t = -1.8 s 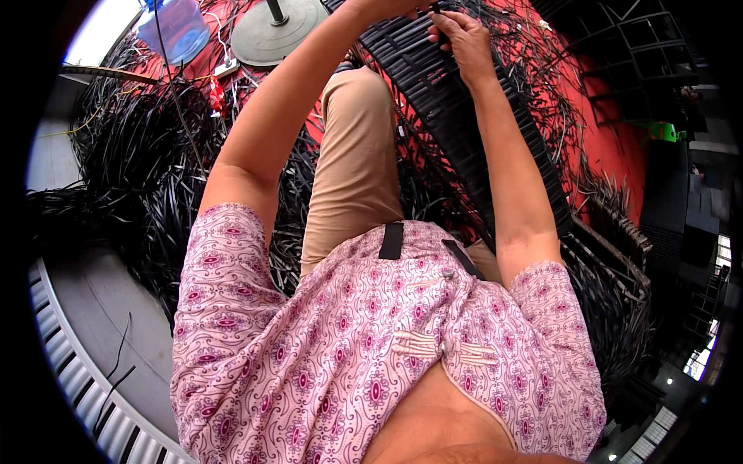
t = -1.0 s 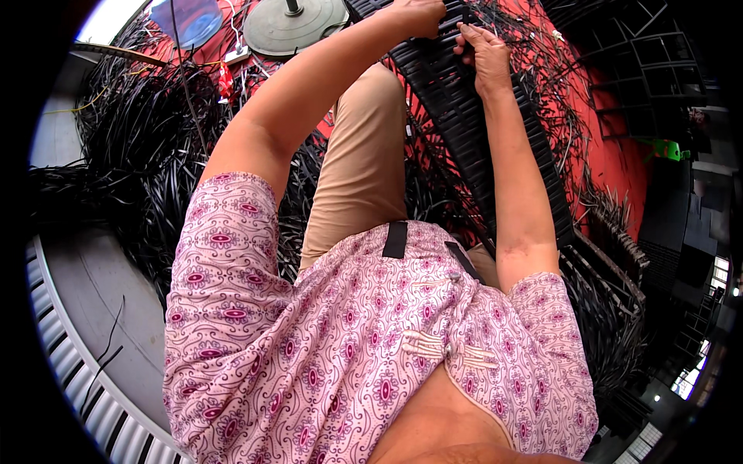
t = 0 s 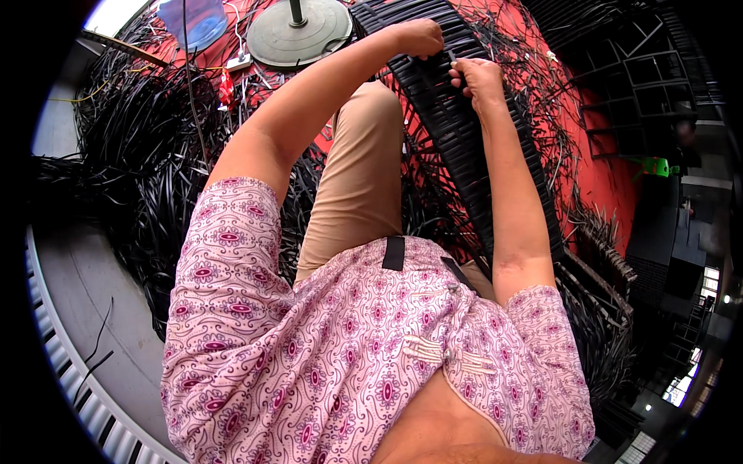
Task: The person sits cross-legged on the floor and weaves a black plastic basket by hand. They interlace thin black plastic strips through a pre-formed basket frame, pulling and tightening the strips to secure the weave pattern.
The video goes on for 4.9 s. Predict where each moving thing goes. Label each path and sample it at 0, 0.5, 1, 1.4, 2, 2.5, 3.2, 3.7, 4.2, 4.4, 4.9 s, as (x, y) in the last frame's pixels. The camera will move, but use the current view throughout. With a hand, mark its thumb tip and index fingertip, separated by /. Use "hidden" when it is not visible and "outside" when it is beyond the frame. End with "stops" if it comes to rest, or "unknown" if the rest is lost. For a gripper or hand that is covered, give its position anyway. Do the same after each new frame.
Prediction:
black woven basket frame: (464, 125) (461, 124) (458, 112) (458, 115) (459, 112) (459, 111) (461, 114) (461, 109) (454, 100) (458, 104) (463, 110)
long black plastic strip: (452, 56) (439, 52) (436, 15) (445, 31) (435, 38) (430, 35) (439, 14) (443, 5) (436, 8) (441, 14) (441, 20)
left hand: (437, 50)/(438, 52) (438, 47)/(431, 50) (428, 9)/(424, 12) (419, 36)/(414, 33) (422, 29)/(412, 32) (424, 31)/(419, 36) (414, 9)/(407, 4) outside (407, 16)/(406, 18) (415, 24)/(409, 19) (417, 21)/(412, 20)
right hand: (453, 64)/(453, 65) (442, 56)/(445, 54) (434, 19)/(434, 16) (451, 30)/(448, 32) (439, 37)/(439, 41) (426, 37)/(427, 40) (428, 18)/(437, 11) (441, 8)/(435, 9) (439, 9)/(435, 12) (441, 13)/(438, 15) unknown

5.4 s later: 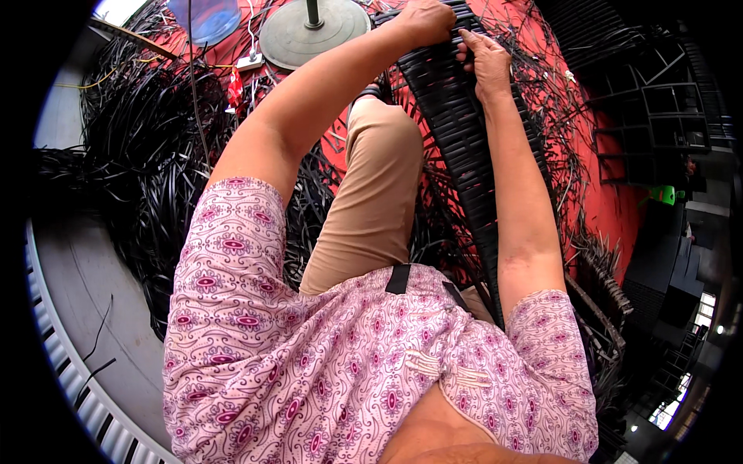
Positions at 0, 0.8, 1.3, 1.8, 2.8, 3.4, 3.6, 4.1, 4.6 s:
black woven basket frame: (474, 130) (466, 131) (460, 128) stops
long black plastic strip: (459, 32) (456, 35) (444, 36) (432, 36) (443, 15) (437, 17) (440, 18) (441, 18) (433, 22)
left hand: (445, 32)/(442, 27) (442, 34)/(440, 30) (437, 29)/(434, 31) (442, 26)/(436, 31) (425, 22)/(421, 16) (424, 22)/(421, 17) (427, 20)/(424, 16) (430, 16)/(428, 14) (421, 15)/(419, 15)
right hand: (463, 32)/(460, 33) (464, 34)/(459, 38) (446, 41)/(444, 48) (434, 36)/(443, 44) (455, 12)/(448, 17) (444, 19)/(443, 24) (444, 19)/(442, 25) (445, 20)/(442, 26) (438, 24)/(436, 34)

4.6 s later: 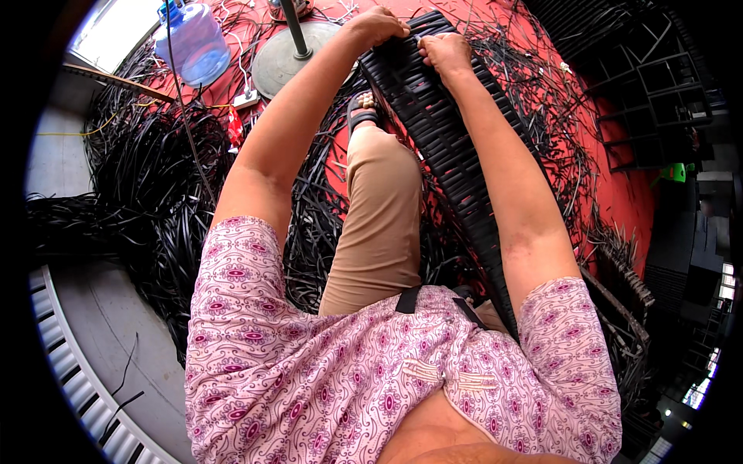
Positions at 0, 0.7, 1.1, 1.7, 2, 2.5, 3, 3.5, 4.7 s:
black woven basket frame: (459, 139) (458, 138) (477, 132) (474, 132) (476, 141) (450, 178) (466, 183) (481, 190) (476, 205)
long black plastic strip: (416, 38) (406, 31) (407, 32) (396, 24) (403, 33) (421, 182) (396, 159) (443, 194) (446, 205)
left hand: (403, 33)/(402, 33) (388, 20)/(383, 26) (395, 19)/(390, 29) (380, 13)/(375, 16) (379, 22)/(378, 12) (330, 16)/(349, 8) (313, 9)/outside (351, 45)/(347, 56) (340, 49)/(338, 43)
right hand: (420, 40)/(420, 51) (402, 36)/(411, 35) (403, 61)/(412, 42) (392, 62)/(406, 44) (391, 73)/(411, 46) (590, 293)/(587, 290) (550, 300)/(543, 290) (544, 317)/(540, 325) (561, 311)/(555, 317)

